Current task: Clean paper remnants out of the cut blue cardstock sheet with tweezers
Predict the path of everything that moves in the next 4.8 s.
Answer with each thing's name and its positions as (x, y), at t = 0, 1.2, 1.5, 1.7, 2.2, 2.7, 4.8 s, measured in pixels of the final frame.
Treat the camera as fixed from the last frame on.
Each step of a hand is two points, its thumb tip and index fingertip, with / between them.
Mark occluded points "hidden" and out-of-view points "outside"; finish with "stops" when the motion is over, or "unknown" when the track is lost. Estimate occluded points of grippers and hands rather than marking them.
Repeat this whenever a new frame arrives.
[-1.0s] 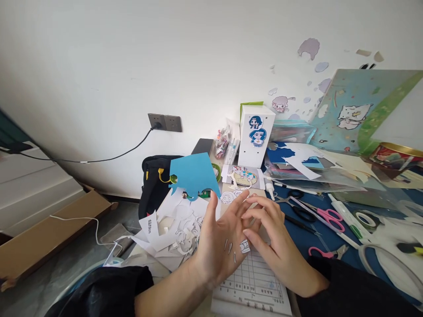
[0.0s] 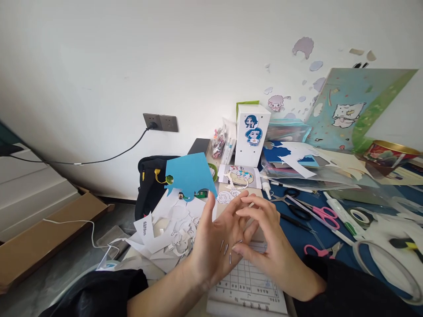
blue cardstock sheet: (190, 173) (187, 176) (186, 177) (188, 177) (187, 167) (183, 142) outside
small white printed paper cutout: (238, 245) (226, 242) (227, 242) (229, 241) (228, 241) (221, 246) hidden
left hand: (212, 190)/(250, 190) (234, 200)/(236, 218) (233, 198)/(238, 216) (235, 198)/(242, 212) (234, 198)/(242, 210) (237, 209)/(245, 213) (277, 244)/(283, 247)
right hand: (236, 241)/(236, 222) (199, 172)/(203, 173) (198, 172)/(202, 172) (200, 169)/(203, 171) (202, 157)/(203, 159) (216, 141)/(222, 144) unknown

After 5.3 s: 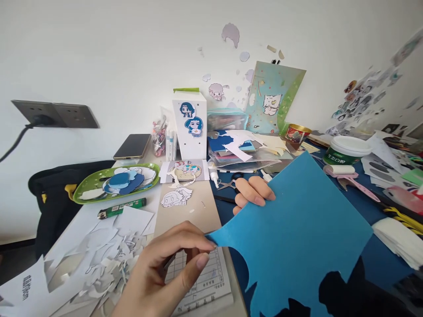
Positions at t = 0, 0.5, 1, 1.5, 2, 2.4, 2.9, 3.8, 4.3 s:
blue cardstock sheet: (297, 236) (244, 186) (211, 156) (214, 164) (216, 167) (216, 165) (187, 188) (109, 180) (135, 169)
left hand: (205, 254)/(218, 254) (203, 243)/(206, 245) (195, 237)/(201, 215) (210, 262)/(209, 220) (204, 257)/(206, 212) (203, 257)/(202, 209) (134, 227)/(188, 191) (46, 292)/(145, 193) (157, 220)/(155, 185)

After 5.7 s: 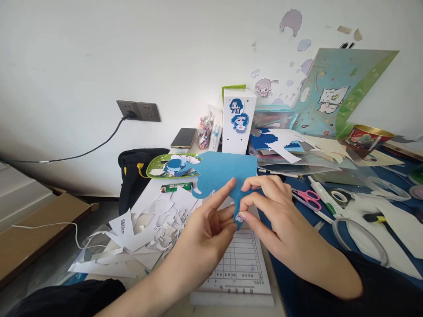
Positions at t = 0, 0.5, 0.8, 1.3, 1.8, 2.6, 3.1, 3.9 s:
blue cardstock sheet: (226, 174) (226, 176) (227, 178) (229, 179) stops
left hand: (249, 221)/(237, 178) (248, 219)/(236, 178) (247, 216)/(238, 179) (246, 217)/(236, 179) (243, 215)/(238, 177) (243, 216)/(240, 181) (241, 210)/(237, 177) (237, 210)/(236, 179)
right hand: (247, 209)/(246, 219) (246, 208)/(246, 218) (250, 208)/(243, 220) (259, 201)/(249, 199) (246, 217)/(244, 225) (242, 219)/(246, 229) (240, 223)/(240, 229) (243, 218)/(249, 232)

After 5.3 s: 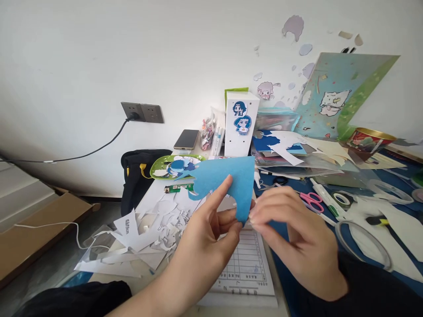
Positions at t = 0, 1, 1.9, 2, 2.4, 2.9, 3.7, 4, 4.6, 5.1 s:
blue cardstock sheet: (225, 178) (227, 183) (226, 183) (226, 183) (227, 184) stops
left hand: (245, 221)/(232, 176) (250, 229)/(233, 182) (250, 228)/(233, 181) (251, 226)/(233, 181) (250, 223)/(233, 182) (250, 225)/(235, 183) (253, 224)/(236, 183) (249, 230)/(236, 183) (247, 227)/(236, 182) (250, 223)/(237, 182)
right hand: (255, 220)/(253, 227) (247, 216)/(246, 223) (247, 213)/(248, 223) (247, 213)/(247, 222) (250, 212)/(247, 218) (249, 212)/(248, 219) (247, 212)/(249, 221) (248, 211)/(249, 220) (249, 210)/(248, 219) (262, 201)/(260, 211)

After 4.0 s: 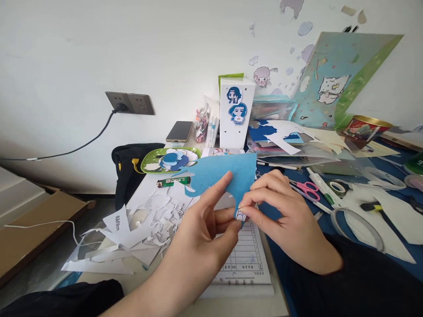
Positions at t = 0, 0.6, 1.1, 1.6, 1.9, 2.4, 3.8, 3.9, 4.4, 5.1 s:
blue cardstock sheet: (223, 174) (223, 175) (224, 176) (232, 178) (232, 174) (229, 171) (226, 178) (225, 178) (223, 178) (221, 177)
left hand: (245, 222)/(231, 175) (243, 220)/(231, 173) (246, 215)/(232, 173) (248, 219)/(235, 175) (247, 217)/(234, 172) (240, 211)/(237, 173) (245, 207)/(235, 177) stops
right hand: (244, 203)/(245, 212) (244, 202)/(244, 211) (258, 192)/(256, 203) (249, 218)/(243, 217) (246, 217)/(245, 221) (247, 213)/(255, 223) (245, 213)/(250, 233) (245, 213)/(249, 233) (241, 217)/(244, 230) (242, 212)/(252, 234)

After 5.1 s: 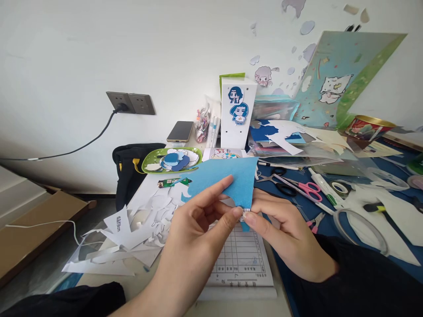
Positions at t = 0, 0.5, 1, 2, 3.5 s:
blue cardstock sheet: (223, 178) (220, 177) (220, 178) (223, 177) (223, 148)
left hand: (245, 208)/(236, 179) (242, 207)/(235, 176) (242, 211)/(234, 178) (245, 211)/(239, 180) (235, 208)/(244, 188)
right hand: (245, 214)/(255, 236) (241, 219)/(244, 232) (247, 206)/(251, 224) (251, 204)/(256, 224) (233, 215)/(238, 221)

